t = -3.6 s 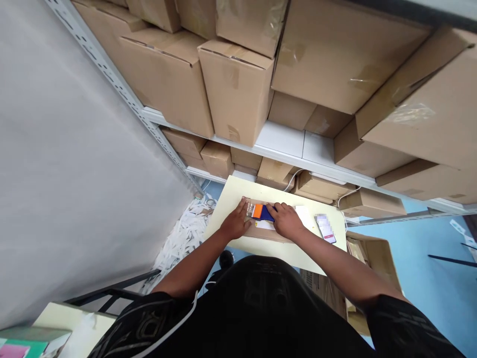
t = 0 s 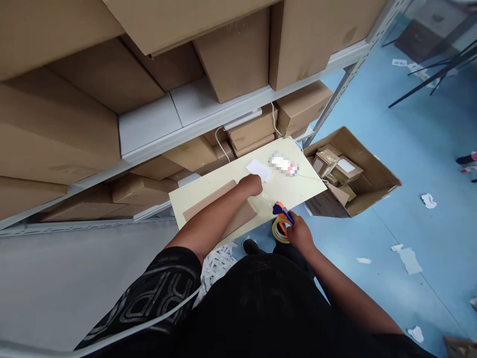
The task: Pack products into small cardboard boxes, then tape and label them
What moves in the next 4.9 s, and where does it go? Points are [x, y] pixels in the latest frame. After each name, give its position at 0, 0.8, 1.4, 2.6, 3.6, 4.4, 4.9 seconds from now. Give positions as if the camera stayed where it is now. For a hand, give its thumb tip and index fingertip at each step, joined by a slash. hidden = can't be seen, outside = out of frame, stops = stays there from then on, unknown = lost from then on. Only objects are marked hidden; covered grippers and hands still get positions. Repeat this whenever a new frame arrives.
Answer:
small flat cardboard box: [220, 211] [219, 214] [221, 213] [215, 213] [205, 202] stops
blue and orange tape dispenser with yellow roll: [282, 224] [261, 233] [250, 197] [268, 228] [262, 225] [272, 217] [275, 202]
left hand: [263, 193]/[260, 191] [214, 199]/[205, 192] [231, 242]/[218, 221] [244, 219]/[228, 201] [237, 216]/[222, 196] [236, 213]/[222, 196] [228, 207]/[217, 197]
right hand: [290, 226]/[288, 211] [269, 232]/[264, 221] [258, 201]/[253, 193] [272, 227]/[265, 215] [266, 224]/[258, 213] [277, 215]/[272, 210] [277, 202]/[277, 192]

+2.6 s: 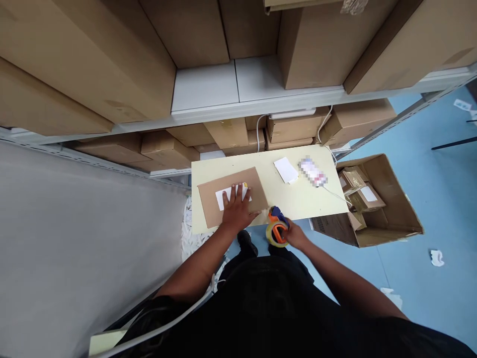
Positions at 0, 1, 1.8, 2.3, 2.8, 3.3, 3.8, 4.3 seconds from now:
small flat cardboard box: [233, 197] [226, 183] [226, 182] [229, 185] [231, 186] [237, 198] [236, 204] [235, 197]
blue and orange tape dispenser with yellow roll: [277, 228] [272, 223] [283, 219] [291, 205] stops
left hand: [260, 212]/[250, 189] [254, 207]/[246, 183] [255, 204]/[246, 183] [249, 196]/[241, 182] unknown
right hand: [282, 229]/[278, 215] [278, 224]/[272, 211] [291, 219]/[287, 212] [295, 207]/[297, 197] [244, 220]/[249, 201] [259, 216]/[257, 208] [267, 200]/[261, 203] [257, 209]/[260, 202]

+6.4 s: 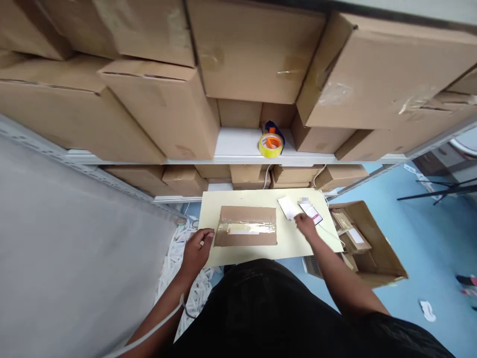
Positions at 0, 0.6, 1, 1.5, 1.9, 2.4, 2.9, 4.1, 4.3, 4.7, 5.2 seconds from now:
white adhesive label: [288, 207] [288, 207] [288, 207] [288, 207] [294, 205] [292, 205] [289, 221] [287, 211] [278, 211] [273, 218] [274, 234]
left hand: [213, 234]/[216, 233] [287, 203]/[285, 200] [285, 201]/[283, 197] [287, 197]/[284, 197] [296, 208]/[293, 209] [294, 216]/[294, 215] [285, 210]/[290, 205] [271, 208]/[267, 210] [259, 218]/[256, 218] [246, 234]/[246, 232] [262, 245]/[260, 243]
right hand: [296, 217]/[295, 220] [296, 230]/[297, 239] [296, 230]/[296, 239] [297, 229]/[297, 238] [304, 224]/[301, 224] [302, 210]/[300, 216] [295, 225]/[297, 229] [303, 223]/[295, 216] [289, 225]/[284, 218] [280, 229]/[278, 225] [286, 226]/[285, 221]

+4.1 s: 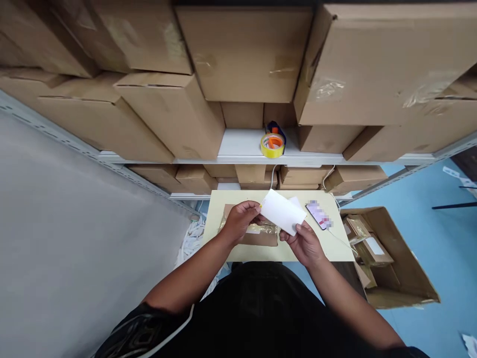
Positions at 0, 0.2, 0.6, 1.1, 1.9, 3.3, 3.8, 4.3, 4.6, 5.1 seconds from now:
white adhesive label: [282, 212] [274, 209] [268, 212] [267, 225] [276, 242] [255, 222] [262, 207] [255, 213] [256, 233] [255, 226]
white label backing paper: hidden hidden hidden hidden hidden [240, 238] [181, 248] hidden hidden hidden
left hand: [263, 207]/[261, 209] [249, 216]/[248, 216] [234, 230]/[237, 229] [246, 242]/[247, 240] [247, 244]/[248, 245] [238, 232]/[239, 235] [175, 253]/[177, 258] [179, 249]/[179, 251] [220, 227]/[224, 236] [231, 221]/[232, 226]
right hand: [296, 224]/[290, 217] [279, 225]/[277, 218] [266, 228]/[267, 224] [271, 225]/[274, 220] [256, 238]/[260, 235] [253, 220]/[252, 227] [261, 206]/[264, 207] [257, 220]/[258, 220] [256, 227]/[254, 228] [261, 225]/[264, 220]

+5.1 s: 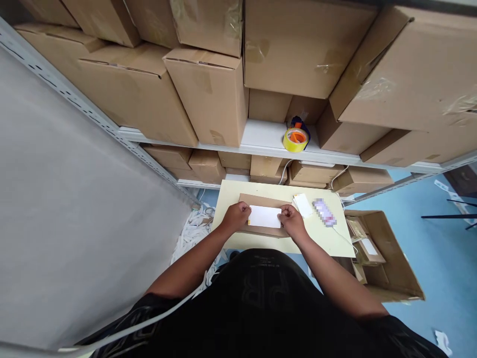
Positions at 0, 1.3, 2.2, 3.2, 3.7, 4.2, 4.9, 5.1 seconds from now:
small flat cardboard box: [265, 216] [263, 216] [373, 223] [391, 273] [391, 273] [391, 273] hidden hidden
white adhesive label: [265, 217] [266, 215] [359, 216] [386, 269] [386, 269] [386, 269] hidden hidden
left hand: [250, 209]/[249, 213] [241, 216]/[241, 208] [383, 222]/[371, 209] [431, 224]/[416, 226] [408, 258]/[393, 256] [309, 325]/[304, 315] outside outside
right hand: [278, 214]/[280, 210] [286, 221]/[286, 220] [456, 270]/[433, 262] outside/[463, 295] [451, 277]/[436, 277] [363, 276]/[354, 274] [245, 288]/[246, 283] [216, 295]/[220, 288]

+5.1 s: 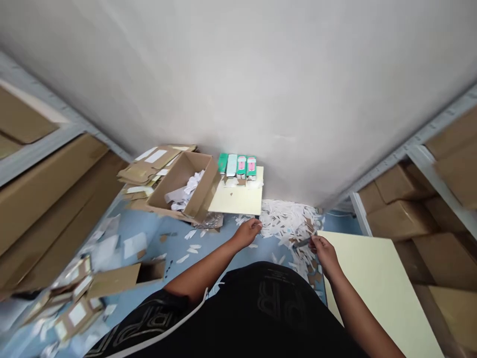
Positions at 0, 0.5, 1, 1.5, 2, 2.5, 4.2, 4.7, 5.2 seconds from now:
green product carton with pink label: [251, 167] [251, 167] [251, 167] [252, 165] [251, 169] [236, 186] [235, 194] [241, 197] [308, 230]
left hand: [262, 225]/[262, 226] [239, 219]/[238, 216] [221, 197]/[223, 196] [226, 197]/[228, 197] [237, 190]/[237, 190] [232, 181]/[235, 182] [233, 206]/[236, 193] unknown
right hand: [312, 237]/[310, 239] [277, 212]/[277, 216] [251, 185]/[256, 185] [249, 177]/[254, 173] [251, 176]/[256, 173] [240, 182]/[241, 191] [236, 205]/[237, 194] [240, 209]/[244, 195] [299, 243]/[311, 229]

